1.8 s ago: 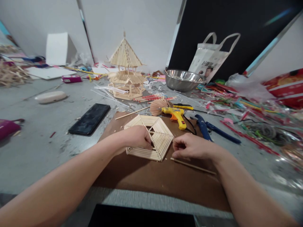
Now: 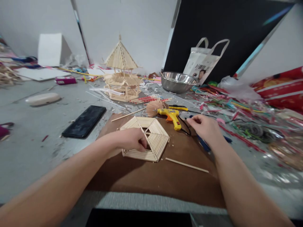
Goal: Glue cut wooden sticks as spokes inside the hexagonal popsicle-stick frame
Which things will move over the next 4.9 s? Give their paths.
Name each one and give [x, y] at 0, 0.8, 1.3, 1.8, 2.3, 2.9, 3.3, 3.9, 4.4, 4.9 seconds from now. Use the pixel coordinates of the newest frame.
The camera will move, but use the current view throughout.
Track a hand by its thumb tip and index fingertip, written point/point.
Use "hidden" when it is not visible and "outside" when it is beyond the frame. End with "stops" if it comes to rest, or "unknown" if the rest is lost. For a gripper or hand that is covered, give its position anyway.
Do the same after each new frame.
yellow hot glue gun: [171, 117] [171, 114] [184, 110] [180, 128] [177, 131] [177, 131] [178, 131] [182, 127] [185, 123] [186, 123]
short wooden stick: hidden [149, 131] [144, 117] [141, 115] [141, 115] [141, 115] [141, 115] [149, 117] [150, 120] [150, 120]
left hand: [144, 150]/[146, 151] [149, 134]/[146, 134] [147, 117]/[143, 119] [142, 114]/[140, 116] [143, 113]/[141, 116] [144, 114]/[141, 116] [143, 113]/[142, 117] [151, 121]/[150, 123] [152, 123]/[153, 123] [152, 123]/[154, 123]
right hand: [188, 121]/[190, 124] [175, 123]/[176, 118] [180, 124]/[179, 118] [170, 138]/[169, 134] [168, 141]/[173, 140] stops

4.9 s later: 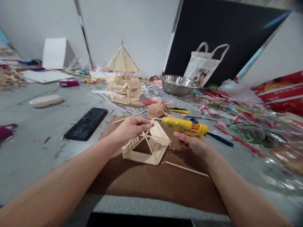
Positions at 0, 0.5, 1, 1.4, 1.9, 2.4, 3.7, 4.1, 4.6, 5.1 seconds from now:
yellow hot glue gun: [187, 127] [187, 127] [191, 121] [193, 120] [189, 121] [187, 121] [182, 122] stops
short wooden stick: [151, 123] [151, 123] [145, 134] [148, 144] [146, 149] [146, 151] [142, 153] stops
left hand: [153, 126]/[155, 126] [152, 126]/[154, 126] [150, 130]/[149, 131] [148, 144]/[147, 144] [146, 150]/[146, 151] [145, 150]/[146, 152] stops
right hand: [174, 134]/[177, 136] [174, 134]/[179, 137] [180, 127]/[179, 130] [182, 125]/[181, 129] [180, 127]/[177, 129] [178, 127]/[175, 128] [176, 127]/[176, 126] stops

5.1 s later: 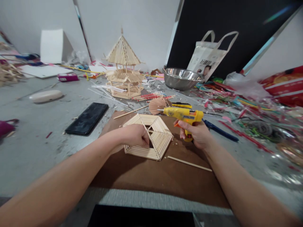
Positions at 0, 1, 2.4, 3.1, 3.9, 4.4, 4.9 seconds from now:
yellow hot glue gun: [185, 117] [185, 117] [184, 117] [185, 117] [182, 110] [176, 113] [176, 116]
left hand: [147, 147]/[148, 147] [147, 147]/[147, 148] [147, 148]/[148, 148] [148, 148]/[149, 147] [135, 114]/[135, 112] [124, 114]/[123, 112] [124, 113]/[122, 113]
right hand: [179, 122]/[179, 122] [179, 122]/[178, 122] [178, 123]/[178, 122] [178, 123]/[178, 122] [182, 119]/[182, 113] [175, 122]/[174, 118] [179, 126]/[180, 128]

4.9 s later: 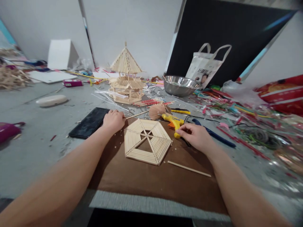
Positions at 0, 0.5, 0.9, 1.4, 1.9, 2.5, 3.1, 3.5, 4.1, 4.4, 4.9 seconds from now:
long wooden stick: [189, 169] [189, 168] [172, 138] [165, 138] [164, 144] [161, 152] [161, 153] [160, 153] [154, 152] stops
left hand: [125, 118]/[123, 118] [127, 118]/[125, 118] [152, 126]/[146, 130] [153, 133]/[148, 138] [150, 140]/[151, 138] [146, 149]/[146, 150] [143, 149]/[142, 149] stops
right hand: [178, 131]/[179, 133] [182, 162]/[180, 165] [171, 139]/[169, 141] [167, 139]/[164, 139] [167, 146]/[165, 148] [162, 151]/[163, 153] [163, 153]/[164, 154] [162, 152]/[161, 151] [157, 152]/[156, 153] stops

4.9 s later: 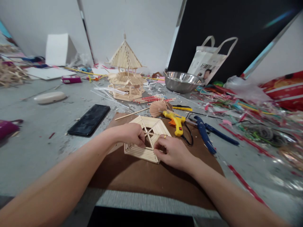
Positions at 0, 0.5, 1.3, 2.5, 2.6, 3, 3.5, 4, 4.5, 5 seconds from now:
blue ratchet cutter: [206, 129] [206, 129] [206, 129] [202, 128] [202, 128] [223, 107] [199, 110] [203, 114] [185, 120] [171, 129]
long wooden stick: [153, 149] [153, 149] [163, 141] [159, 117] [158, 116] [158, 114] [168, 122] [179, 131] [162, 110] [171, 119]
left hand: [143, 146]/[142, 147] [144, 146]/[144, 146] [156, 139]/[152, 142] [150, 119]/[147, 127] [150, 118]/[146, 126] [150, 118]/[148, 125] [159, 126]/[159, 133] [168, 134]/[165, 144] [153, 116]/[154, 121] [159, 125]/[159, 129]
right hand: [157, 149]/[156, 150] [157, 149]/[156, 150] [161, 141]/[161, 142] unknown

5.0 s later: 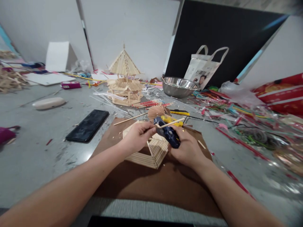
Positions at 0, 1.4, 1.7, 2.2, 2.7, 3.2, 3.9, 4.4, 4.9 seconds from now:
long wooden stick: [169, 124] [170, 126] [170, 125] [172, 128] [172, 129] [172, 128] [175, 125] [176, 127] [176, 129]
left hand: [157, 130]/[158, 134] [158, 132]/[162, 135] [159, 131]/[163, 133] [162, 134]/[159, 141] [161, 136]/[158, 141] [160, 134]/[157, 141] [161, 132]/[159, 138] [162, 134]/[157, 141] [160, 133]/[156, 141]
right hand: [170, 143]/[167, 128] [168, 145]/[167, 134] [168, 145]/[167, 135] [169, 147]/[166, 132] [171, 148]/[165, 133] [170, 149]/[166, 139] [171, 145]/[167, 129] stops

